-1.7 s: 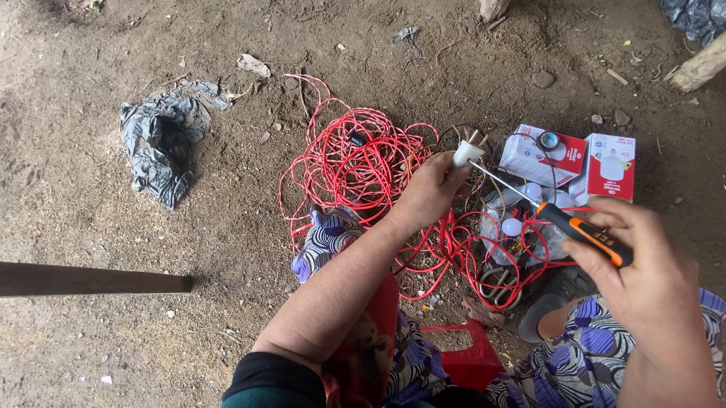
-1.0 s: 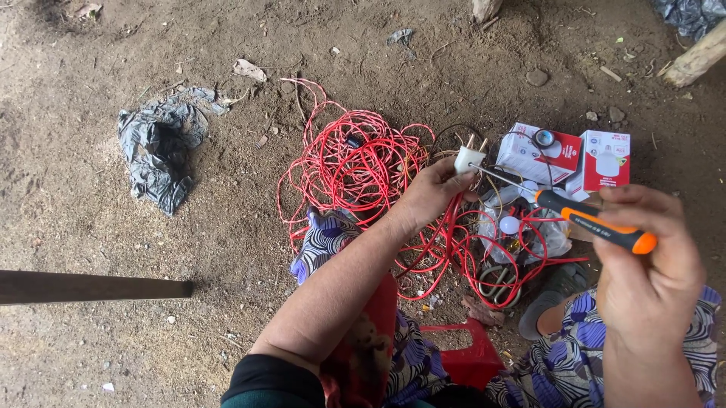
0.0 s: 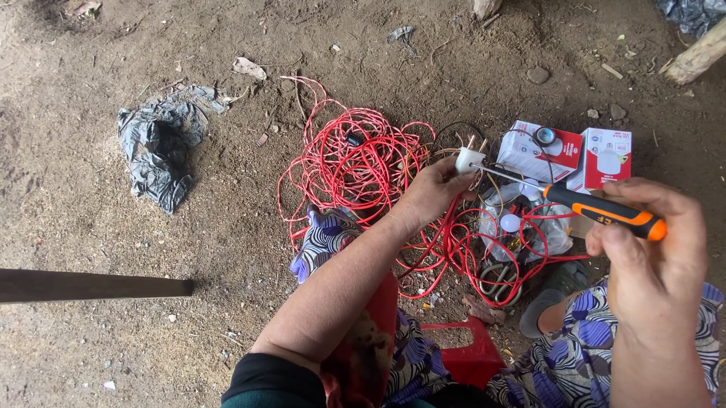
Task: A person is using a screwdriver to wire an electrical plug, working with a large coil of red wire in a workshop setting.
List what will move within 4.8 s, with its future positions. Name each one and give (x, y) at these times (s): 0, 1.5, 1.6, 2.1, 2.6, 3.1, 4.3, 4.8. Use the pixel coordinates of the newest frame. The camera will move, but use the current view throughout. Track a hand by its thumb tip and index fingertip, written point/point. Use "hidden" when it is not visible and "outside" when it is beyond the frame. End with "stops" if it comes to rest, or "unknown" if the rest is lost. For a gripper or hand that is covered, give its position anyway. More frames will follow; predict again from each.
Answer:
white two-pin electrical plug: (470, 161) (470, 164) (471, 165) (474, 168) (474, 169) (472, 167) (477, 172) (477, 174)
left hand: (473, 176)/(476, 169) (474, 181)/(475, 173) (474, 183)/(476, 174) (477, 187)/(479, 180) (476, 186)/(478, 183) (474, 183)/(476, 177) (479, 188)/(478, 186) (480, 188)/(479, 186)
right hand: (612, 230)/(631, 199) (604, 212)/(635, 192) (614, 206)/(649, 183) (617, 220)/(631, 211) (608, 203)/(657, 172) (610, 202)/(655, 167) (601, 202)/(659, 170) (596, 218)/(634, 193)

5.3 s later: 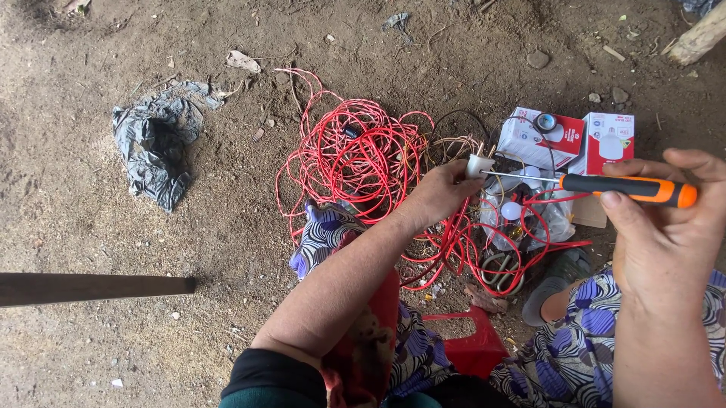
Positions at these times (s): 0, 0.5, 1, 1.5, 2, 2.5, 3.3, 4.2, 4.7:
orange and black screwdriver: (596, 186) (591, 192) (596, 186) (592, 190) (590, 191) (587, 193) (577, 202) (585, 201) (536, 230)
right hand: (604, 196)/(673, 161) (610, 222)/(644, 190) (623, 186)/(659, 173) (606, 197)/(659, 166) (608, 202)/(657, 185) (607, 206)/(652, 189) (588, 209)/(623, 190) (600, 231)/(627, 211) (532, 195)/(527, 178)

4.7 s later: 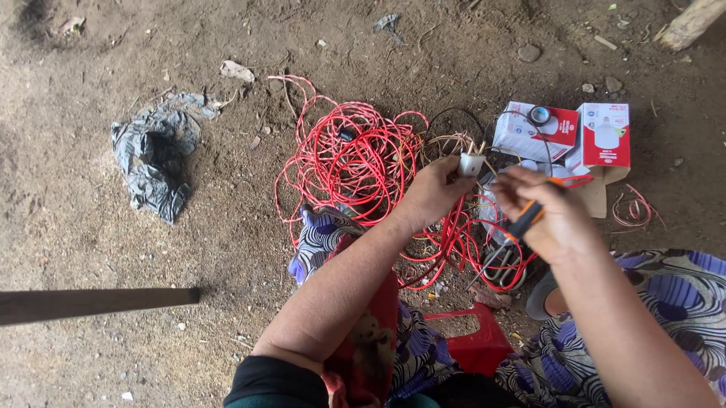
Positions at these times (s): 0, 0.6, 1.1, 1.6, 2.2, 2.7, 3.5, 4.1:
white two-pin electrical plug: (471, 165) (499, 180) (503, 177) (480, 168) (472, 163) (473, 163) (470, 160) (467, 161)
orange and black screwdriver: (523, 223) (501, 234) (513, 231) (522, 222) (613, 176) (594, 177) (583, 174) (564, 181)
left hand: (473, 183)/(472, 176) (488, 190)/(490, 184) (491, 192)/(482, 183) (476, 183)/(474, 168) (471, 175)/(470, 164) (474, 175)/(472, 164) (470, 171)/(467, 159) (468, 172)/(465, 161)
right hand: (517, 188)/(512, 172) (503, 207)/(508, 196) (514, 205)/(502, 177) (524, 188)/(511, 164) (684, 161)/(647, 156) (648, 161)/(620, 158) (604, 169)/(606, 158) (569, 192)/(616, 157)

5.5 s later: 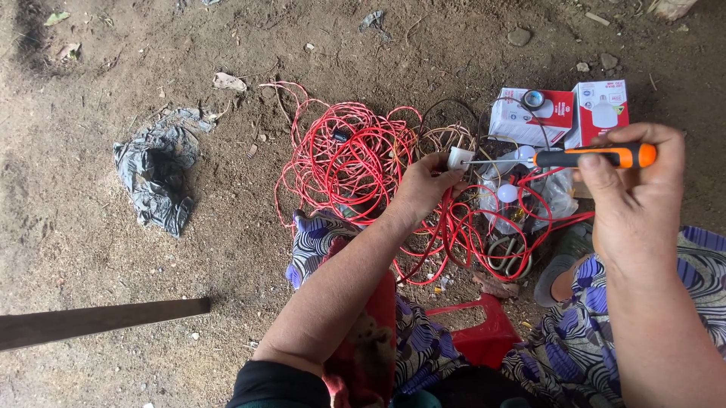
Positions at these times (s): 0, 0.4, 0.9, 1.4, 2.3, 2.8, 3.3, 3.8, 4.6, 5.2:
white two-pin electrical plug: (461, 159) (460, 160) (462, 160) (459, 160) (491, 175) (493, 170) (474, 168) (462, 161) (462, 161) (465, 166)
orange and black screwdriver: (565, 159) (563, 154) (562, 161) (563, 157) (502, 213) (510, 210) (527, 202) (597, 160) (566, 172) (555, 178)
left hand: (462, 169)/(458, 159) (463, 169)/(460, 161) (461, 174)/(460, 161) (458, 174)/(455, 159) (479, 182)/(485, 175) (478, 181)/(483, 175) (469, 182)/(468, 169) (460, 172)/(460, 166) (461, 174)/(458, 164) (464, 178)/(461, 167)
right hand: (586, 157)/(623, 139) (584, 162)/(644, 134) (585, 161)/(628, 126) (589, 171)/(602, 137) (502, 184)/(496, 182) (512, 182)/(503, 172) (534, 161)/(510, 152) (606, 150)/(604, 148) (552, 171)/(574, 151) (550, 190)/(580, 150)

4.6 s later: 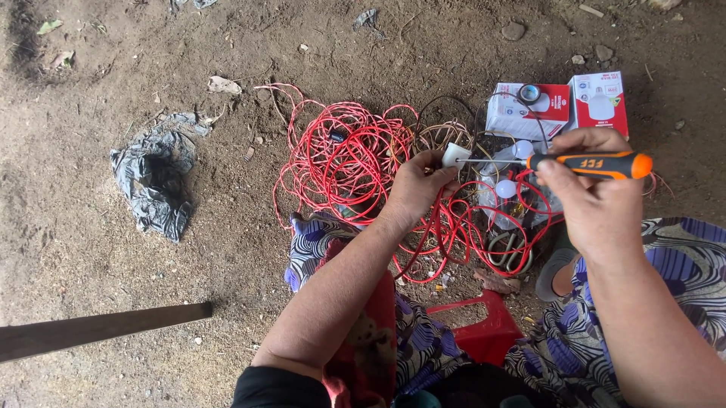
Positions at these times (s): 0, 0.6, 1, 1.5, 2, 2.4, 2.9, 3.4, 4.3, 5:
orange and black screwdriver: (558, 163) (547, 170) (547, 166) (541, 162) (540, 162) (545, 171) (539, 173) (555, 154) (551, 162) (542, 202)
right hand: (544, 163)/(565, 142) (542, 182)/(570, 141) (543, 172)/(559, 153) (537, 181)/(562, 152) (549, 177)/(577, 147) (545, 172)/(582, 146) (547, 195)/(558, 173) (571, 185)/(601, 137) (551, 165)/(578, 141) (545, 162)/(550, 151)

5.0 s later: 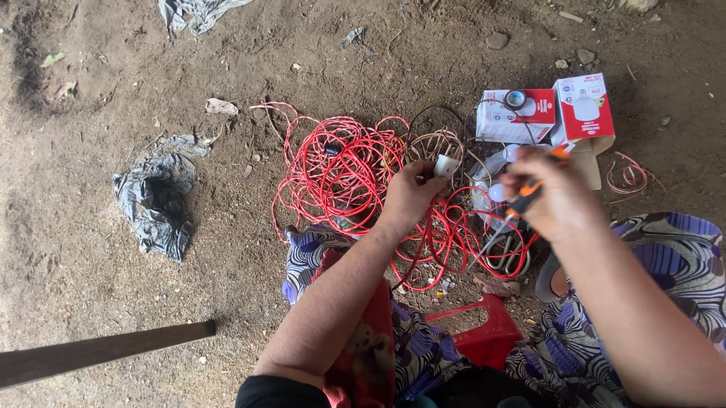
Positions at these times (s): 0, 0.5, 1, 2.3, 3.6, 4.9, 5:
white two-pin electrical plug: (446, 167) (469, 176) (452, 171) (443, 166) stops
orange and black screwdriver: (520, 204) (482, 216) (484, 217) (541, 168) (520, 171) (510, 167) (507, 165)
left hand: (442, 179)/(436, 167) (456, 185)/(457, 179) (448, 186)/(446, 171) (444, 177)/(445, 170) (442, 183)/(440, 169) stops
right hand: (519, 166)/(522, 155) (475, 199)/(474, 184) (472, 204)/(454, 173) (564, 151)/(561, 156) (532, 175)/(537, 159) (532, 175)/(563, 141) (533, 177)/(560, 148)

